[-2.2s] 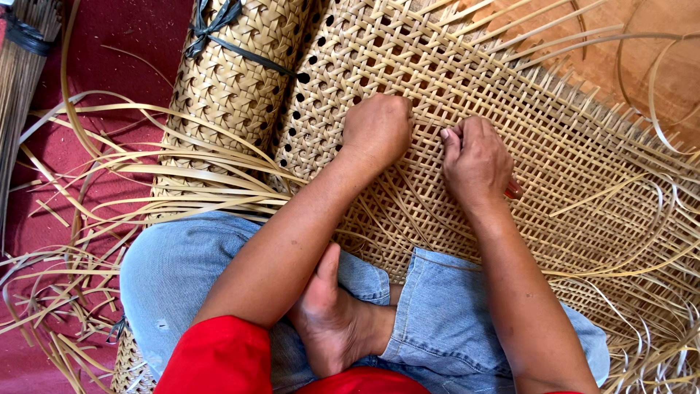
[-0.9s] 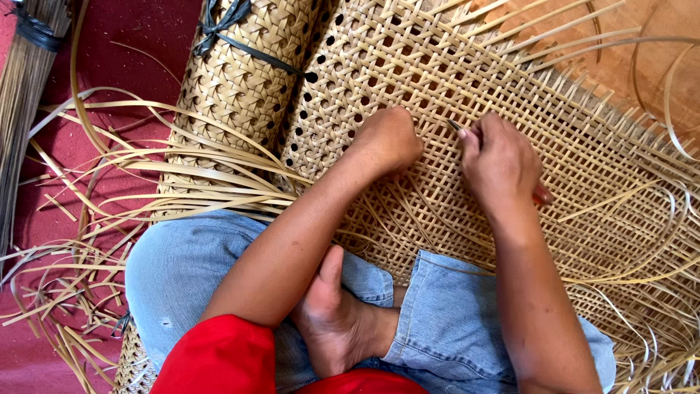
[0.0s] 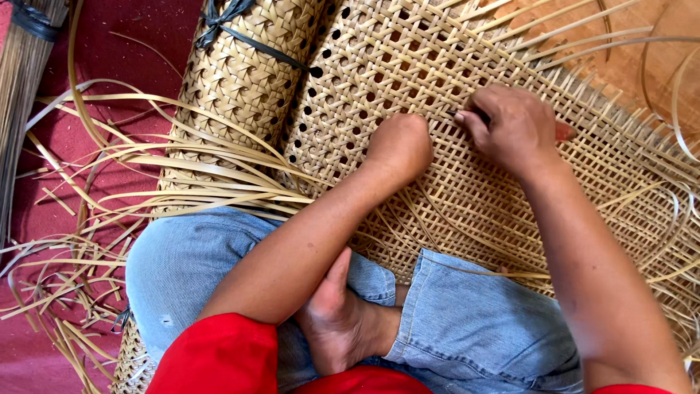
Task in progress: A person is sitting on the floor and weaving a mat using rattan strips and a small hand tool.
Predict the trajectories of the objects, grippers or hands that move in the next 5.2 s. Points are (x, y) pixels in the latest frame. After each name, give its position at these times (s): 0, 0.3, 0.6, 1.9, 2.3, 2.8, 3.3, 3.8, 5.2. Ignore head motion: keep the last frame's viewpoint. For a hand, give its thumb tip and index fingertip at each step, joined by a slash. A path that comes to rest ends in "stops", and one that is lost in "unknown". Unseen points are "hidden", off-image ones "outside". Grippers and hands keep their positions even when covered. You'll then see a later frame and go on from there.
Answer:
red-handled screwdriver tool: (512, 123) (510, 131) (485, 123) (504, 183) (482, 175) (490, 163) (522, 150) (532, 135) (509, 152)
thin rattan weaving strip: (443, 116) (447, 115) (447, 119) (545, 85) (547, 83) (554, 72) (554, 66) (560, 68) (463, 120)
left hand: (424, 145)/(419, 149) (426, 135)/(420, 141) (437, 130)/(427, 132) (445, 151)/(437, 148) (445, 154)/(449, 139) (451, 157)/(445, 137) (437, 123)/(434, 122) (445, 130)/(461, 113) (444, 139)/(435, 151)
right hand: (464, 110)/(473, 118) (471, 116)/(477, 117) (455, 110)/(469, 103) (497, 152)/(498, 131) (472, 165)/(466, 127) (479, 152)/(474, 114) (513, 120)/(515, 99) (542, 87)/(522, 94) (479, 135)/(485, 118)

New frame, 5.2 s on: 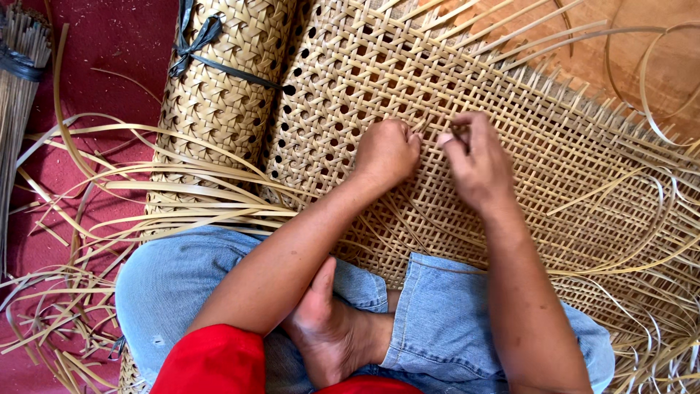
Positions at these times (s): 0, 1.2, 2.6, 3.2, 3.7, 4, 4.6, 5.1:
red-handled screwdriver tool: (477, 151) (470, 126) (478, 160) (496, 111) (483, 99) (483, 98) (466, 152) (460, 152)
thin rattan weaving strip: (431, 124) (434, 116) (503, 83) (443, 103) (437, 97) (441, 92) (477, 118) (508, 67)
left hand: (416, 143)/(410, 155) (431, 128)/(421, 130) (423, 130)/(416, 129) (425, 126)/(426, 118) (417, 123)/(426, 112) (428, 121)/(432, 110) (424, 132)/(427, 120) (427, 126)/(423, 121)
right hand: (446, 137)/(452, 120) (446, 109)/(450, 108) (465, 129)/(456, 116) (461, 105)/(470, 92) (448, 92)/(466, 95) (446, 94)/(466, 95) (445, 137)/(453, 132) (447, 135)/(460, 125)

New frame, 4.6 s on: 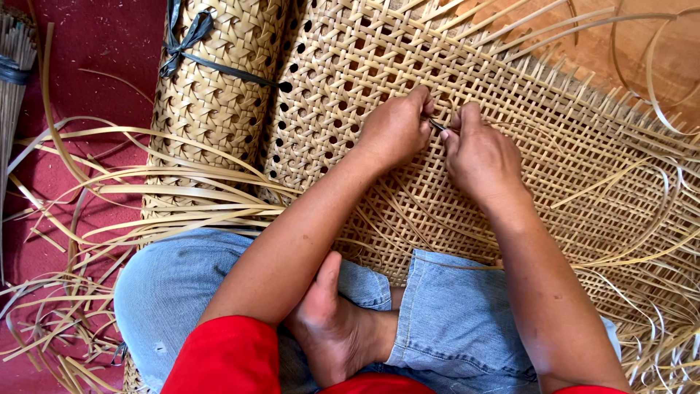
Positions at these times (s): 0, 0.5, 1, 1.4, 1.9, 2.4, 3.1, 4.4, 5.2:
red-handled screwdriver tool: (470, 148) (464, 148) (507, 117) (499, 105) (511, 102) (587, 94) (457, 175) (512, 234) (490, 225)
thin rattan weaving strip: (481, 113) (513, 59) (479, 69) (440, 101) (443, 104) (484, 85) (489, 78) (525, 93) (525, 93)
left hand: (427, 127)/(429, 116) (429, 122)/(425, 116) (435, 120)/(430, 122) (433, 118)/(427, 120) (431, 129)/(428, 129) (422, 130)/(420, 133) (411, 121)/(425, 122) (107, 331)/(107, 315) (165, 324)/(125, 320)
right hand: (448, 133)/(456, 128) (450, 131)/(463, 120) (472, 98)/(475, 75) (469, 92)/(471, 98) (470, 96)/(477, 103) (552, 72)/(550, 67) (443, 165)/(436, 127) (542, 209)/(523, 205) (489, 222)/(500, 206)

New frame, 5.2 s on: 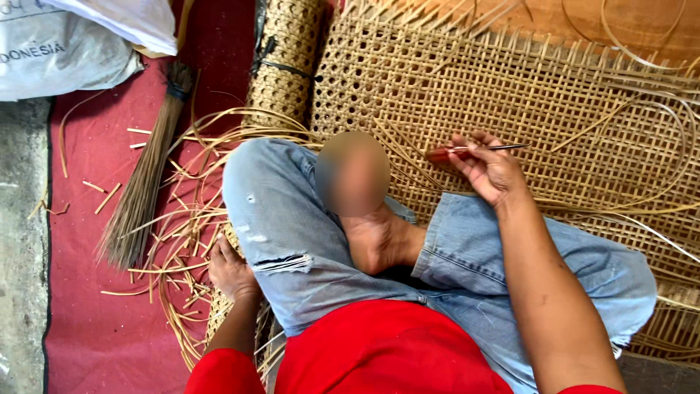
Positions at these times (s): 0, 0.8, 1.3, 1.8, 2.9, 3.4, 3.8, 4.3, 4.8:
red-handled screwdriver tool: (472, 150) (456, 152) (486, 103) (489, 47) (463, 83) (481, 63) (496, 37) (490, 21) (470, 59)
thin rattan weaving strip: (465, 46) (465, 46) (465, 46) (485, 14) (442, 87) (443, 79) (440, 81) (441, 78) (453, 75)
left hand: (243, 249)/(221, 235) (212, 249)/(198, 240) (324, 163)/(327, 143) (445, 63)/(449, 42) (442, 93)/(439, 101) (436, 87)/(435, 94) (435, 89)/(435, 101) (437, 85)/(437, 97) (440, 70)/(440, 84)
right hand: (471, 148)/(476, 132) (457, 137)/(446, 139) (468, 89)/(474, 80) (463, 27)/(464, 36) (446, 82)/(442, 74) (464, 54)/(464, 59) (467, 47)/(476, 54) (481, 40)/(465, 41) (453, 53)/(455, 54)

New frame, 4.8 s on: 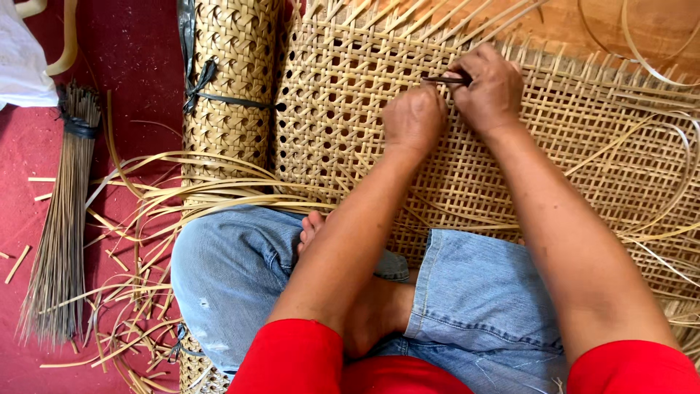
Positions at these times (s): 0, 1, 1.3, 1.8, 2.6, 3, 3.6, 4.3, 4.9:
red-handled screwdriver tool: (472, 80) (493, 83) (488, 88) (533, 54) (508, 33) (504, 35) (490, 68) (548, 45) (507, 68)
thin rattan weaving strip: (446, 91) (460, 92) (459, 96) (454, 88) (451, 88) (455, 82) (468, 75) (506, 52) (481, 80)
left hand: (435, 92)/(434, 108) (460, 103)/(454, 112) (462, 109)/(458, 114) (454, 99)/(450, 119) (445, 102)/(445, 119) (449, 90)/(450, 108) (463, 79)/(456, 91) (494, 74)/(489, 73) (482, 95)/(481, 104)
right hand: (451, 71)/(454, 72) (466, 84)/(470, 80) (462, 91)/(461, 85) (489, 47)/(502, 55) (498, 48)/(488, 48) (494, 44)/(508, 44) (466, 52)/(470, 59) (500, 39)/(510, 35) (483, 69)/(484, 71)

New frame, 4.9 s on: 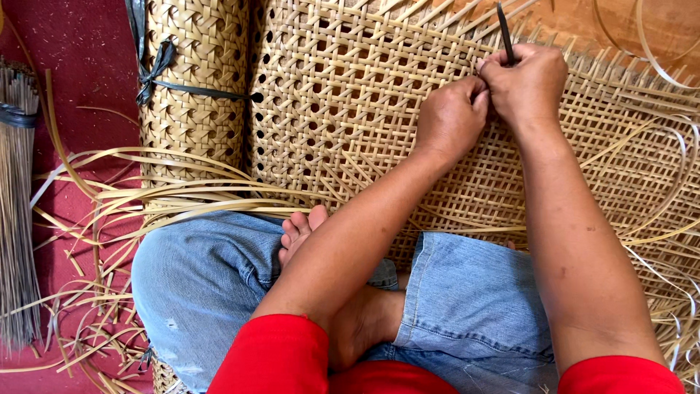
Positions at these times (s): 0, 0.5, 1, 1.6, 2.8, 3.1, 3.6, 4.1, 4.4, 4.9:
red-handled screwdriver tool: (512, 63) (565, 60) (561, 23) (534, 52) (487, 120) (456, 124) (451, 152) (456, 161) (461, 159) (426, 143)
thin rattan weaving strip: (481, 74) (481, 63) (476, 59) (490, 42) (528, 25) stops
left hand: (483, 94)/(481, 103) (475, 80)/(477, 96) (472, 76)/(473, 92) (480, 54)/(485, 47) (369, 81)/(363, 70) (242, 146)/(238, 137) (232, 114)/(232, 113) (197, 109)/(202, 112) (211, 108)/(215, 113) (210, 104)/(214, 109)
right hand: (485, 63)/(486, 66) (527, 40)/(537, 52) (532, 32)/(545, 32) (500, 43)/(506, 30) (470, 105)/(453, 92) (443, 123)/(438, 95) (437, 143)/(421, 114) (431, 156)/(423, 123) (439, 150)/(435, 114) (414, 132)/(402, 100)

